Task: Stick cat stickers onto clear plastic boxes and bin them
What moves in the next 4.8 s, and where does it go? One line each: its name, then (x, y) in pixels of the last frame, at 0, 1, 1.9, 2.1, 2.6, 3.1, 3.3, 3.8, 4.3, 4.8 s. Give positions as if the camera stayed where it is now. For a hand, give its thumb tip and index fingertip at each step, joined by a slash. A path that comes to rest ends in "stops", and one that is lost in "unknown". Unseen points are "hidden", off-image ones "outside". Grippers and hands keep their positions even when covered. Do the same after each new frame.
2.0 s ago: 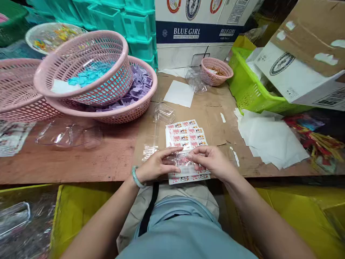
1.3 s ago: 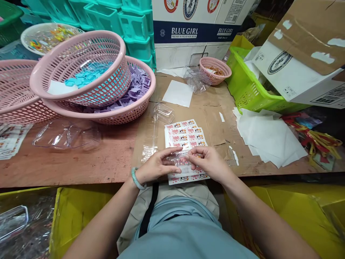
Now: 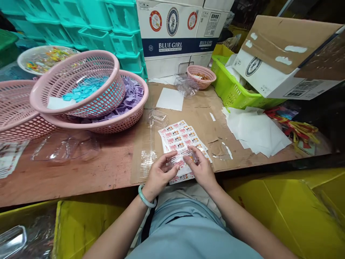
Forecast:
clear plastic box: (181, 158) (175, 155) (175, 154) (172, 153) (172, 153) (174, 155) (173, 155) (174, 152) (173, 152) (176, 152)
cat sticker: (184, 159) (179, 156) (177, 157) (174, 152) (177, 154) (177, 156) (176, 156) (177, 151) (177, 154) (180, 152)
left hand: (180, 164)/(177, 153) (175, 162)/(172, 151) (176, 162)/(171, 151) (168, 156)/(166, 148) (170, 154)/(169, 146) (172, 156)/(170, 149) (171, 156)/(169, 149) (171, 154)/(167, 146) (173, 155)/(171, 148) (176, 158)/(170, 146)
right hand: (184, 156)/(187, 147) (186, 150)/(184, 149) (181, 152)/(182, 154) (187, 149)/(186, 136) (186, 157)/(180, 144) (184, 159)/(179, 145) (183, 157)/(178, 145) (186, 151)/(185, 143) (184, 155)/(182, 145) (188, 152)/(191, 153)

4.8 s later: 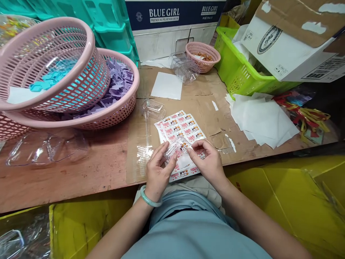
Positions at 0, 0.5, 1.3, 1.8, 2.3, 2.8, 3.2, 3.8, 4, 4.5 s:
right hand: (189, 149)/(193, 150) (190, 148)/(192, 150) (189, 149)/(192, 152) (199, 143)/(196, 142) (190, 148)/(190, 151) (189, 146)/(192, 140) (186, 153)/(183, 154) (185, 141)/(184, 145) (184, 141)/(184, 144) (182, 138)/(178, 136)

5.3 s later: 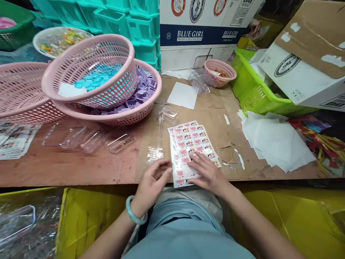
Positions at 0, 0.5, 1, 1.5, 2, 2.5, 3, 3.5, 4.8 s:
clear plastic box: (168, 115) (168, 115) (168, 115) (168, 115) (168, 115) (168, 115) (168, 115) (168, 115) (184, 149)
cat sticker sheet: (191, 155) (192, 153) (193, 154) (192, 152) (191, 152) (190, 152) (195, 150) (204, 154) (200, 156)
cat sticker: hidden hidden hidden hidden hidden hidden (190, 140) (193, 146) (191, 143)
left hand: (169, 167)/(169, 159) (184, 166)/(183, 172) (190, 169)/(191, 168) (190, 168)/(188, 168) (194, 169)/(192, 167) (194, 169)/(192, 166) (195, 169)/(190, 167) (183, 159)/(194, 161) (182, 152)/(181, 144)
right hand: (191, 179)/(187, 163) (193, 178)/(187, 172) (189, 168)/(184, 160) (188, 170)/(186, 159) (195, 163)/(191, 158) (196, 160)/(190, 156) (200, 156)/(197, 154) (191, 165)/(187, 158) (199, 141)/(197, 143)

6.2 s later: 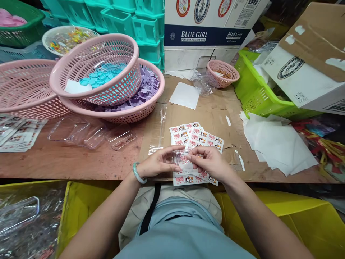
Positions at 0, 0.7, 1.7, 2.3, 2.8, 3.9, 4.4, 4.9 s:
clear plastic box: (182, 158) (183, 157) (133, 145) (132, 148) stops
clear plastic box: hidden hidden hidden hidden (170, 116) (163, 123) (149, 128) (149, 128)
clear plastic box: hidden hidden hidden hidden (193, 113) (181, 113) stops
bunch of clear plastic boxes: (203, 83) (203, 83) (203, 83) (198, 75) hidden (205, 106) stops
cat sticker: hidden hidden hidden hidden hidden hidden (194, 159) (202, 155)
left hand: (180, 171)/(186, 147) (182, 159)/(181, 148) (133, 154)/(129, 140) (177, 141)/(180, 130) (168, 112)/(161, 111) (171, 129)/(162, 115) (192, 165)/(187, 165) (193, 165)/(193, 166)
right hand: (186, 155)/(189, 160) (204, 150)/(211, 142) (187, 116)/(186, 111) (191, 81)/(204, 71) (191, 121)/(186, 105) (191, 159)/(191, 140) (207, 184)/(198, 175) (191, 166)/(187, 156)

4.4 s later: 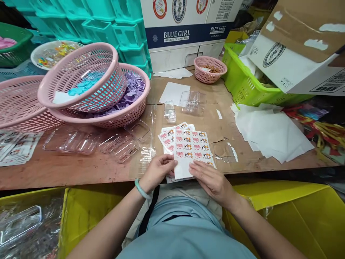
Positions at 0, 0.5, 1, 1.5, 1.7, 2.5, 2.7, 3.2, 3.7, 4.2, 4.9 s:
clear plastic box: (139, 130) (139, 130) (139, 130) (139, 130) (139, 130) (139, 130) (140, 131) (172, 133) (173, 148) (170, 150) (170, 150)
cat sticker: (184, 155) (192, 150) (199, 146) (206, 142) (201, 139) (182, 126) (181, 122) (196, 115) (186, 130) (170, 149) (170, 150)
left hand: (181, 161)/(177, 161) (181, 161)/(183, 162) (183, 157)/(182, 162) (178, 157)/(177, 157) (182, 158)/(184, 154) (132, 136)/(138, 133) (138, 131)/(141, 134) (165, 141)/(164, 143) (160, 144)/(165, 141) stops
right hand: (198, 178)/(187, 169) (182, 162)/(176, 152) (185, 161)/(179, 154) (216, 139)/(212, 139) (200, 148)/(198, 139) (186, 128)/(185, 128) (184, 130)/(185, 121) (176, 140)/(199, 116) (190, 132)/(190, 128) (169, 146)/(176, 154) (169, 147)/(175, 155)

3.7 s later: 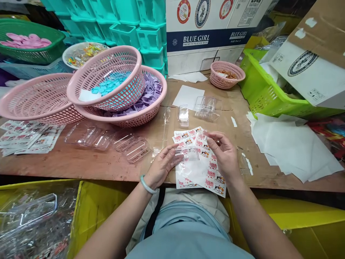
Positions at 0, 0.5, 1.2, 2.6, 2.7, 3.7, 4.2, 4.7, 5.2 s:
clear plastic box: (186, 153) (183, 155) (183, 155) (189, 151) (187, 154) (148, 139) stops
cat sticker: (201, 137) (184, 155) (183, 155) (190, 154) (190, 157) (150, 141) stops
left hand: (175, 149)/(178, 145) (175, 149)/(179, 146) (176, 149)/(179, 146) (182, 158)/(179, 147) (179, 159)/(177, 150) (176, 155)/(181, 146) (203, 155)/(200, 155) (201, 156)/(202, 161) (200, 154)/(201, 159)
right hand: (207, 140)/(206, 135) (185, 152)/(190, 161) (183, 153)/(189, 162) (194, 152)/(207, 139) (184, 157)/(193, 142) (201, 139)/(201, 136) (206, 162)/(208, 148) (199, 156)/(195, 150) (198, 158)/(197, 151)

